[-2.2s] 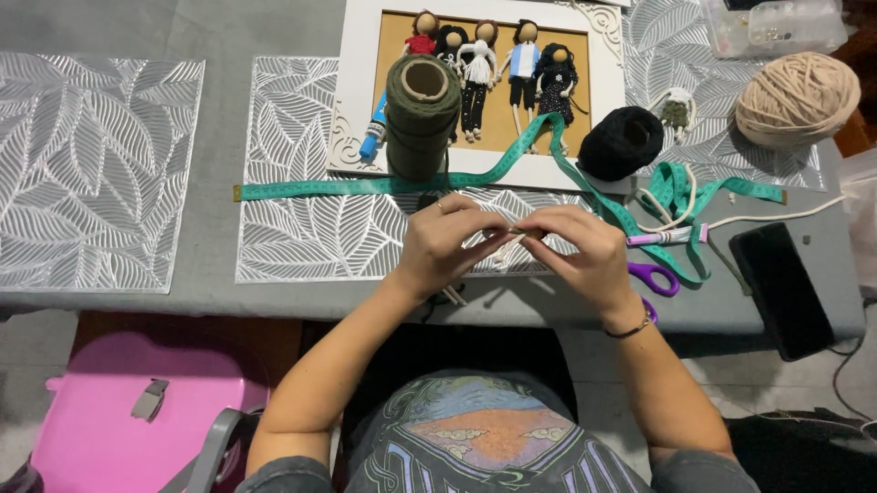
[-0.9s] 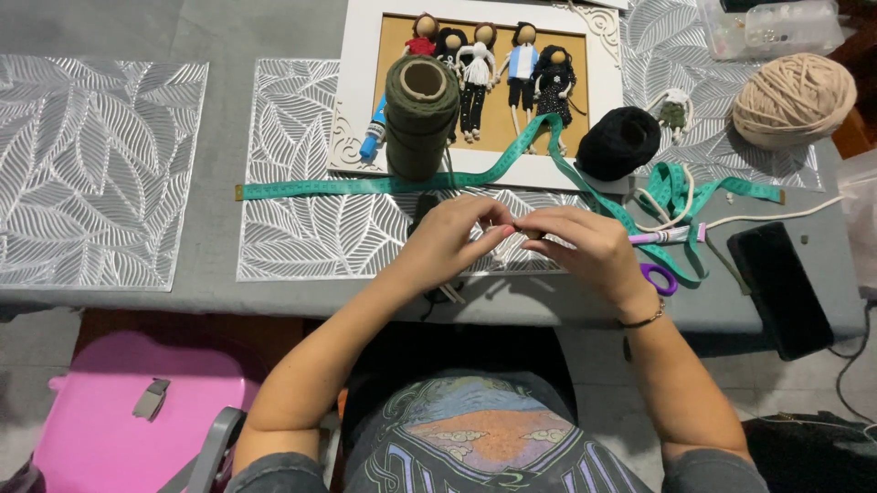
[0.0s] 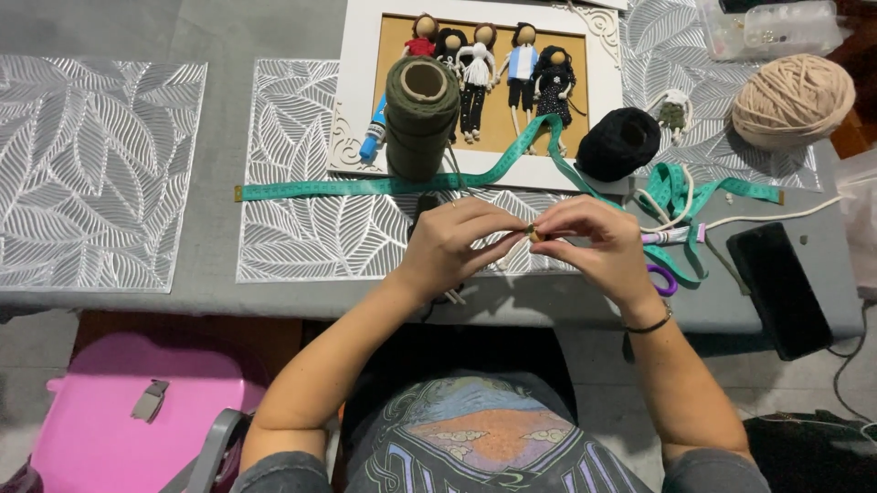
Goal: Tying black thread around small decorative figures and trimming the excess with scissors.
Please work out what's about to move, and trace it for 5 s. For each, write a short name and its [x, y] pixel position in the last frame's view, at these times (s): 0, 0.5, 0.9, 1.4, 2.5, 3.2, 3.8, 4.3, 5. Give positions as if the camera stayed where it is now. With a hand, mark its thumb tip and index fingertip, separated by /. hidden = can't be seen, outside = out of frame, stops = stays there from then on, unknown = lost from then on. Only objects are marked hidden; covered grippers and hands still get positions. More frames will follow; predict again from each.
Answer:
small cord doll with wooden bead head: [532, 234] [538, 234] [519, 235] [503, 235] [505, 229] [502, 211] [496, 188] [507, 210] [508, 199]
left hand: [520, 232]/[527, 226] [526, 234]/[532, 224] [521, 232]/[525, 222] [495, 230]/[506, 222] [494, 220]/[495, 215] [490, 209]/[496, 203] [485, 193]/[489, 184] [490, 206]/[492, 199] [491, 192]/[494, 183]
right hand: [533, 246]/[541, 228] [535, 240]/[547, 228] [520, 231]/[524, 218] [516, 234]/[515, 231] [534, 268]/[528, 268] [590, 196]/[594, 194] [608, 139]/[611, 130] [502, 145]/[520, 103] [491, 185]/[492, 173]

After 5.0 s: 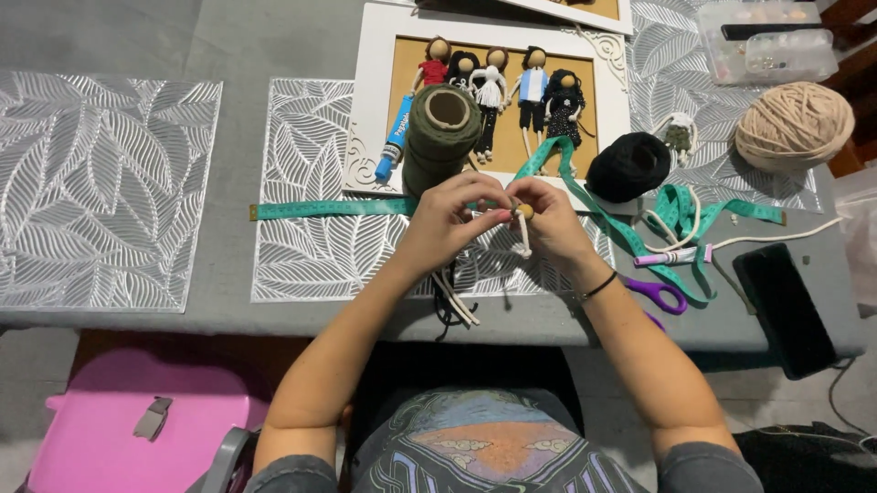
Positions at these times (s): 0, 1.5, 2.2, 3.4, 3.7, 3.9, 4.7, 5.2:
small cord doll with wooden bead head: [523, 220] [525, 219] [528, 215] [528, 218] [525, 207] [523, 199] stops
left hand: [509, 215]/[513, 207] [512, 221]/[508, 218] [514, 222]/[506, 215] [517, 221]/[525, 205] [521, 212]/[522, 197] [519, 204]/[515, 190] stops
right hand: [506, 206]/[505, 193] [515, 189]/[511, 190] [525, 194]/[523, 192] [520, 231]/[522, 219] [522, 218]/[525, 213] [506, 217]/[509, 219] [532, 195]/[537, 198] [540, 195]/[534, 190]

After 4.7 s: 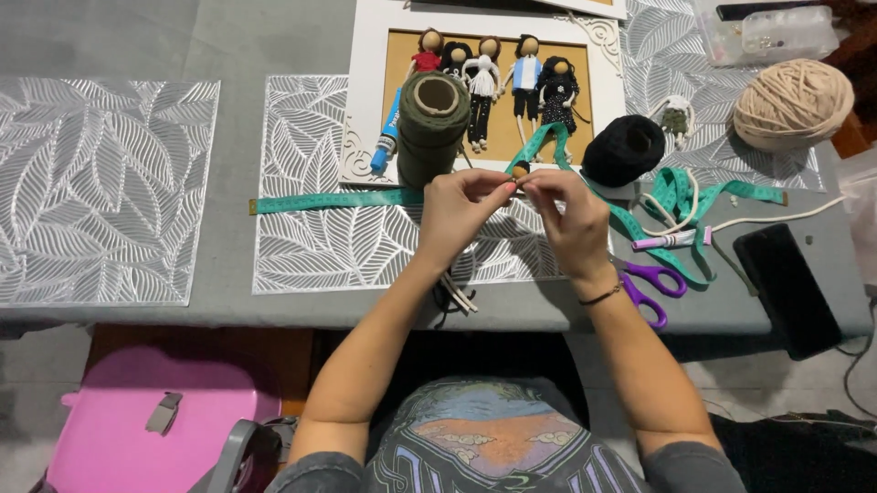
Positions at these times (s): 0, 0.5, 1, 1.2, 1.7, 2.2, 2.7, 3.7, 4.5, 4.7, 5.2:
right hand: [528, 181]/[533, 184] [536, 181]/[531, 176] [532, 185]/[527, 186] [528, 180]/[526, 181] [531, 182]/[522, 180] [535, 186]/[524, 186] [532, 188]/[525, 195] [518, 207]/[505, 227] [535, 171]/[530, 167] [524, 189]/[517, 173] [525, 184]/[517, 183]

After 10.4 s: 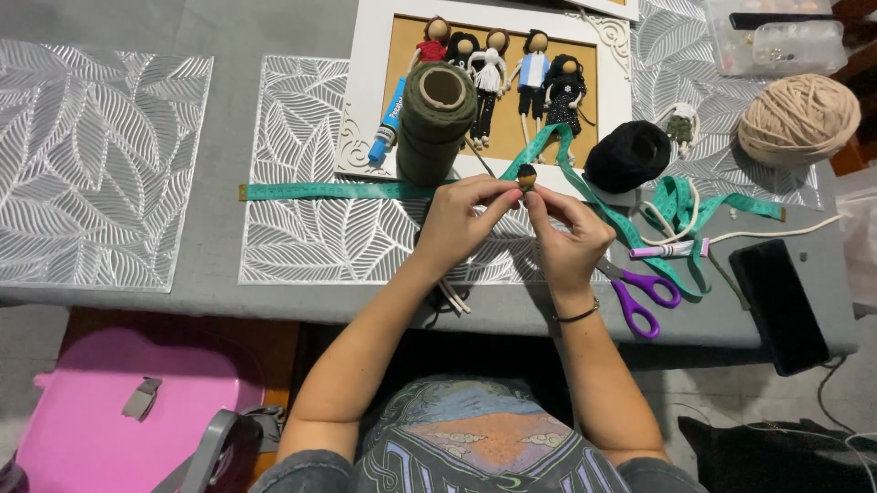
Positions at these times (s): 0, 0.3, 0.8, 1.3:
left hand: [518, 194]/[524, 187] [523, 199]/[527, 190] [504, 206]/[523, 190] [503, 198]/[517, 185]

